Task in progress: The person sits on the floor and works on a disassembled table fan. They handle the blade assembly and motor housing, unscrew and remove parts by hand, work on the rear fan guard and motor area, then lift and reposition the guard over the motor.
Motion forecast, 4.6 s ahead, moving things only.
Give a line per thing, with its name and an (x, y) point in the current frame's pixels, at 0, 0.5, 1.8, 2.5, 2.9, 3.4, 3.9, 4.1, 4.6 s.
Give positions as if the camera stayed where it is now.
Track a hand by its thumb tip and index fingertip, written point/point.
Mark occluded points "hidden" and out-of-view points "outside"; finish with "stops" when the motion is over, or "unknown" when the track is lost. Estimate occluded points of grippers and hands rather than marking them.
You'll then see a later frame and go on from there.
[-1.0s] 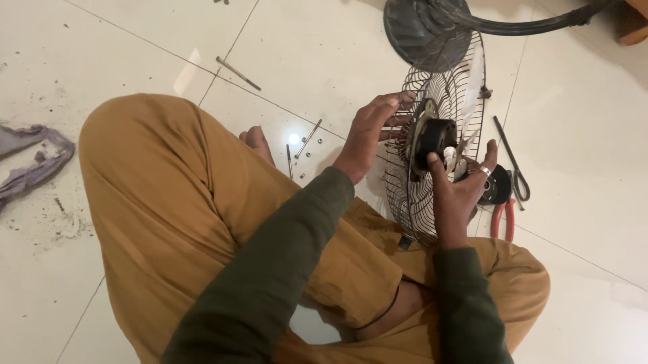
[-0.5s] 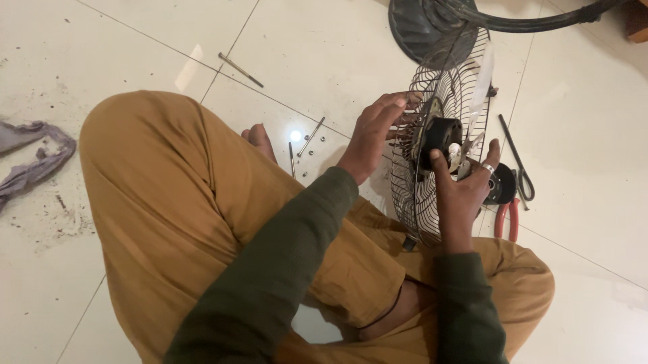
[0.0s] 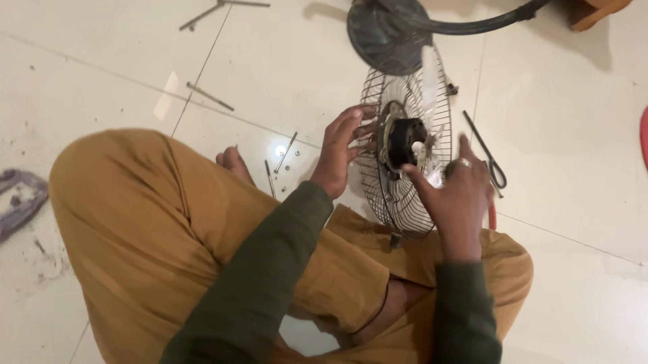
wire fan guard with motor and blades: (403, 141) (406, 142) (405, 177) (584, 94) (548, 155) (446, 118) (364, 129) (359, 131) (357, 129)
left hand: (357, 112)/(373, 108) (354, 117)/(367, 114) (358, 104)/(401, 106) (393, 99)/(422, 104) (412, 102)/(435, 105) (402, 131)/(429, 112) (342, 126)/(356, 120) (337, 132)/(350, 126) (334, 138)/(348, 130)
right hand: (411, 169)/(464, 136) (373, 194)/(395, 182) outside outside outside (604, 126)/(566, 95) (447, 156)/(436, 158) (437, 157)/(423, 160) (432, 156)/(417, 157)

